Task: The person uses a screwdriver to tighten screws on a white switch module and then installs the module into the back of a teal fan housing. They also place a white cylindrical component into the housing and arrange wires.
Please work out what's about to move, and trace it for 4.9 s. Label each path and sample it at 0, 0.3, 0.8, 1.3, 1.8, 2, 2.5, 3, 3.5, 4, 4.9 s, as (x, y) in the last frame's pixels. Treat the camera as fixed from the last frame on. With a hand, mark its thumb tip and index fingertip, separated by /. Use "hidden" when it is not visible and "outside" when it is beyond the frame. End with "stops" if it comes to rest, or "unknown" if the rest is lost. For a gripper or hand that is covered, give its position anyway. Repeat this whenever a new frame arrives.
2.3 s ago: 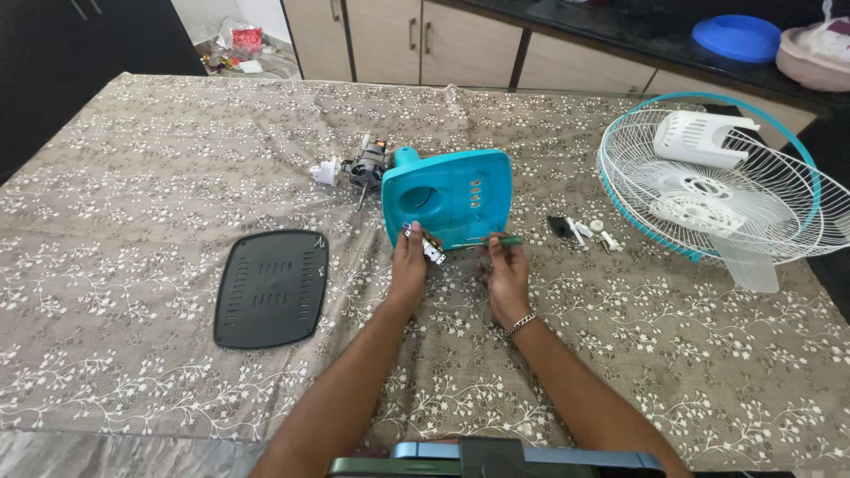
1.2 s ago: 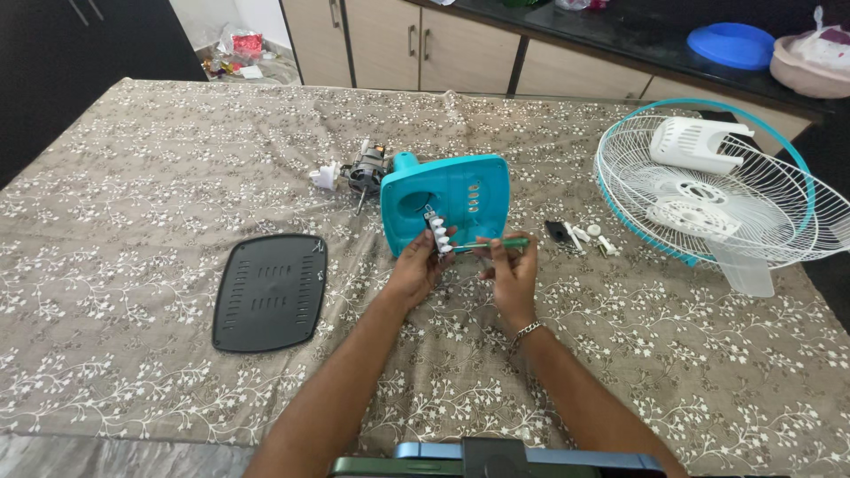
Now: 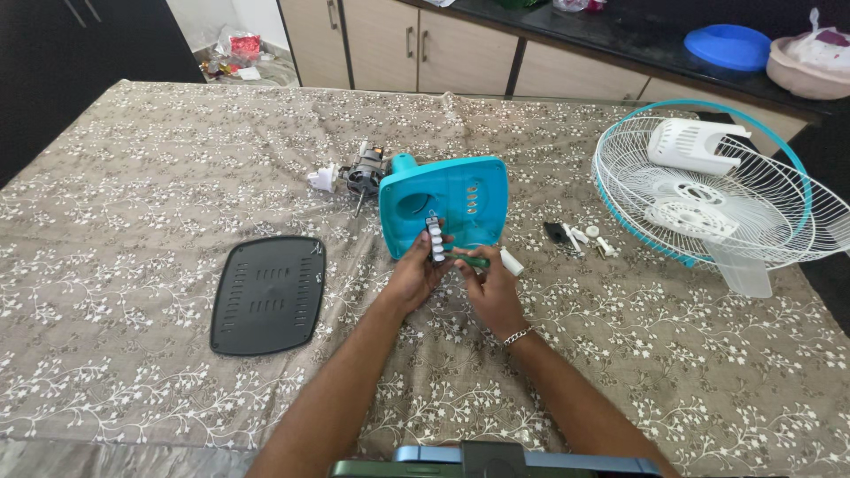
green-handled screwdriver: (466, 259) (458, 259) (454, 259) (455, 259) (455, 259) (454, 260) (456, 257) (511, 225) (487, 241) (466, 248) (459, 246)
right hand: (459, 264)/(472, 253) (449, 267)/(461, 252) (451, 269)/(448, 249) (448, 273)/(451, 241) (449, 274)/(448, 251) (453, 272)/(447, 242) (451, 267)/(448, 242) (529, 224)/(531, 220) (489, 241)/(499, 233) (462, 258)/(471, 245) (451, 260)/(452, 238)

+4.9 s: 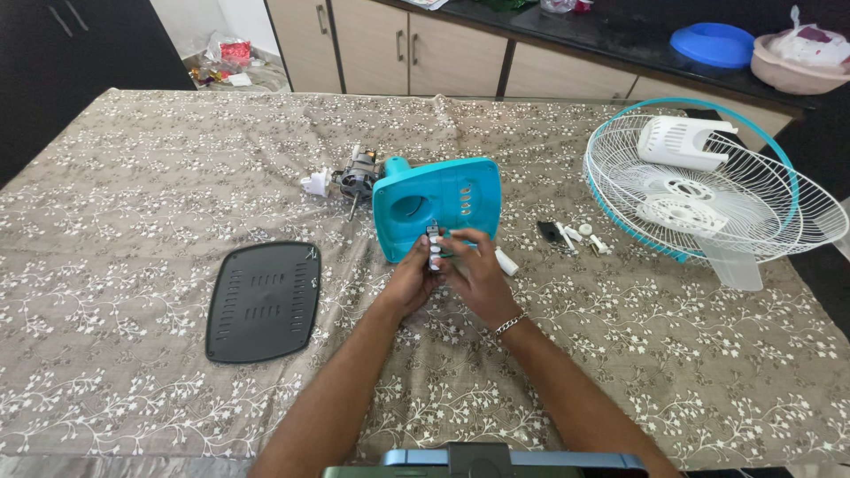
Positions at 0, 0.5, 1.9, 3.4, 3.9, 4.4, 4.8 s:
switch module with white push buttons: (434, 248) (435, 248) (446, 266) (433, 250) (444, 257) stops
green-handled screwdriver: (450, 250) (451, 250) (480, 250) (487, 256) (472, 260) (467, 264) (466, 264)
left hand: (421, 239)/(444, 234) (421, 238)/(442, 233) (443, 246)/(458, 266) (423, 239)/(443, 234) (448, 261)/(452, 240) stops
right hand: (443, 264)/(443, 242) (443, 260)/(446, 237) (465, 246)/(463, 248) (492, 258)/(493, 246) (467, 263)/(459, 263) (452, 266)/(452, 268) (453, 264)/(454, 263)

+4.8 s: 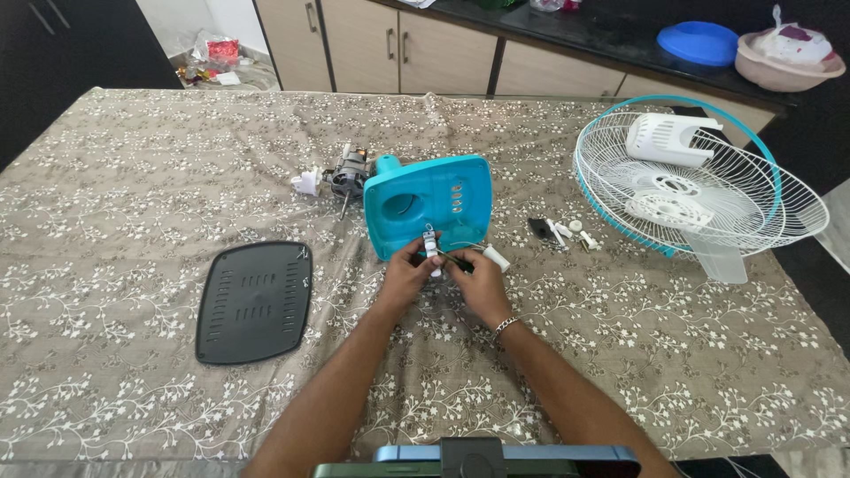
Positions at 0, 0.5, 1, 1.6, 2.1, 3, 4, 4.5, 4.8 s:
switch module with white push buttons: (432, 251) (422, 248) (425, 248) (429, 252) (430, 251) (434, 254) (438, 255) (438, 256) (405, 233)
green-handled screwdriver: (457, 260) (465, 249) (457, 261) (455, 267) (462, 256) (463, 255) (464, 252) (465, 253) (465, 244)
left hand: (442, 258)/(440, 238) (426, 244)/(427, 230) (435, 250)/(431, 229) (437, 254)/(434, 231) (438, 255)/(435, 230) (445, 264)/(438, 233) (445, 264)/(441, 241) (444, 259)/(442, 242) (400, 232)/(401, 220)
right hand: (444, 261)/(446, 260) (467, 248)/(461, 248) (445, 266)/(441, 265) (444, 269)/(445, 265) (449, 257)/(445, 253) (447, 254)/(443, 252) (448, 250)/(446, 250) (450, 250)/(448, 249) (468, 244)/(461, 247)

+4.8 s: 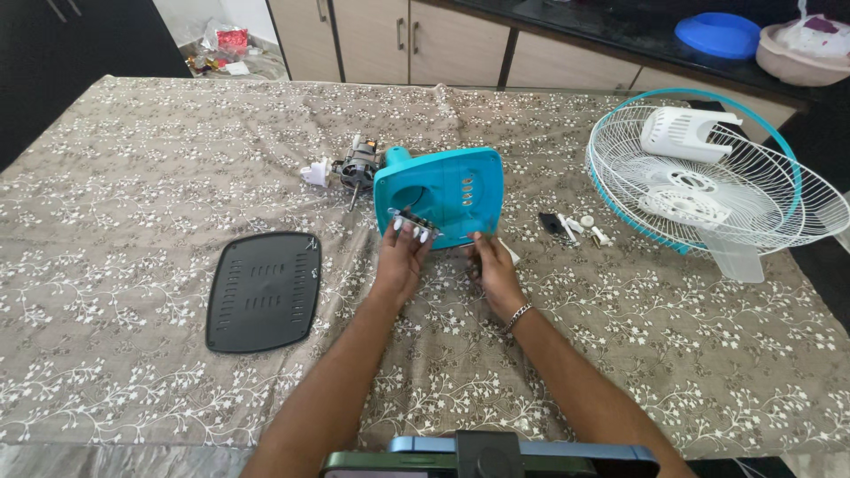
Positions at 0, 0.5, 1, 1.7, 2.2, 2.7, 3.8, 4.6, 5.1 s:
switch module with white push buttons: (413, 226) (431, 238) (448, 249) (456, 256) (457, 254) (455, 255) (460, 253) (437, 243) (413, 229)
green-handled screwdriver: (474, 239) (480, 254) (480, 261) (489, 271) (489, 271) (488, 270) (487, 267) (483, 257) (451, 260)
left hand: (408, 225)/(409, 213) (431, 238)/(422, 222) (448, 260)/(443, 228) (444, 272)/(437, 239) (446, 267)/(438, 237) (447, 269)/(437, 240) (444, 261)/(439, 235) (439, 247)/(440, 229) (411, 224)/(412, 217)
right hand: (477, 239)/(469, 241) (457, 257)/(463, 236) (454, 262)/(462, 237) (465, 273)/(473, 237) (460, 272)/(471, 236) (461, 271)/(471, 242) (460, 268)/(470, 239) (465, 255)/(465, 245) (450, 261)/(440, 260)

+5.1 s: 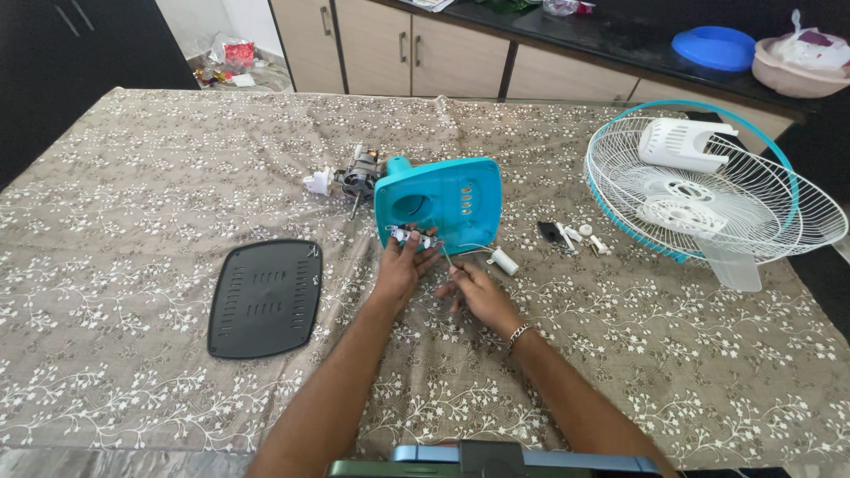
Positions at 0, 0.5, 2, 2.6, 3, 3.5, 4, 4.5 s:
switch module with white push buttons: (416, 238) (418, 239) (432, 254) (434, 256) (435, 255) (415, 246) (426, 246) (436, 252)
green-handled screwdriver: (453, 268) (457, 276) (468, 257) (464, 256) (466, 255) (483, 253) (474, 250) (468, 241)
left hand: (414, 232)/(415, 225) (422, 236)/(419, 228) (435, 246)/(440, 236) (447, 256)/(448, 235) (454, 260)/(449, 233) (398, 228)/(424, 223) (429, 240)/(428, 221) (440, 250)/(438, 228)
right hand: (452, 270)/(442, 268) (459, 266)/(441, 271) (464, 260)/(458, 254) (461, 258)/(458, 251) (463, 257)/(461, 260) (485, 241)/(478, 252) (466, 254)/(467, 244) (461, 246)/(463, 236)

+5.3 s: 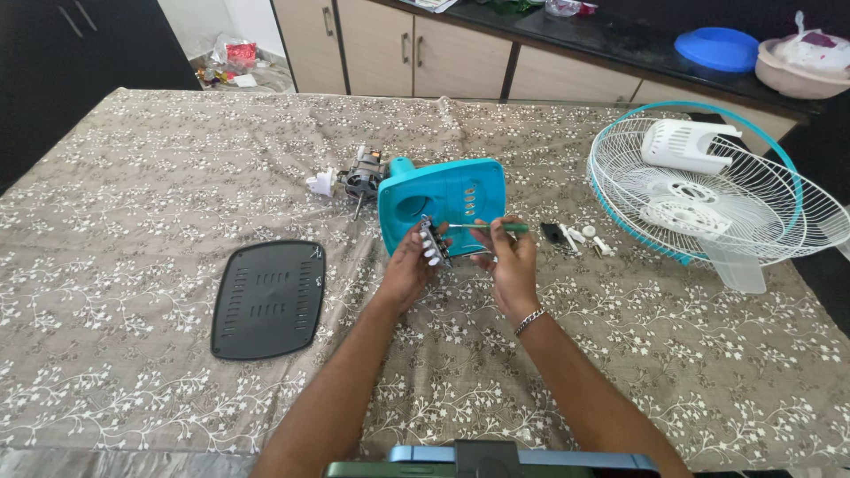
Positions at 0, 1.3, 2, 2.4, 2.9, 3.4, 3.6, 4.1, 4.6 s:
green-handled screwdriver: (491, 227) (499, 237) (496, 249) (460, 260) (457, 257) (460, 256) (461, 256) (491, 259) (483, 251)
left hand: (415, 234)/(430, 221) (399, 229)/(433, 224) (399, 231)/(424, 218) (401, 239)/(420, 213) (421, 246)/(429, 221) (431, 260)/(440, 223) (436, 258)/(441, 223) (416, 234)/(421, 227) (425, 238)/(425, 227)
right hand: (497, 224)/(498, 222) (513, 229)/(497, 234) (502, 231)/(493, 237) (429, 284)/(452, 248) (433, 275)/(456, 250) (435, 270)/(457, 248) (439, 272)/(459, 250) (514, 241)/(490, 249) (482, 248)/(479, 250)

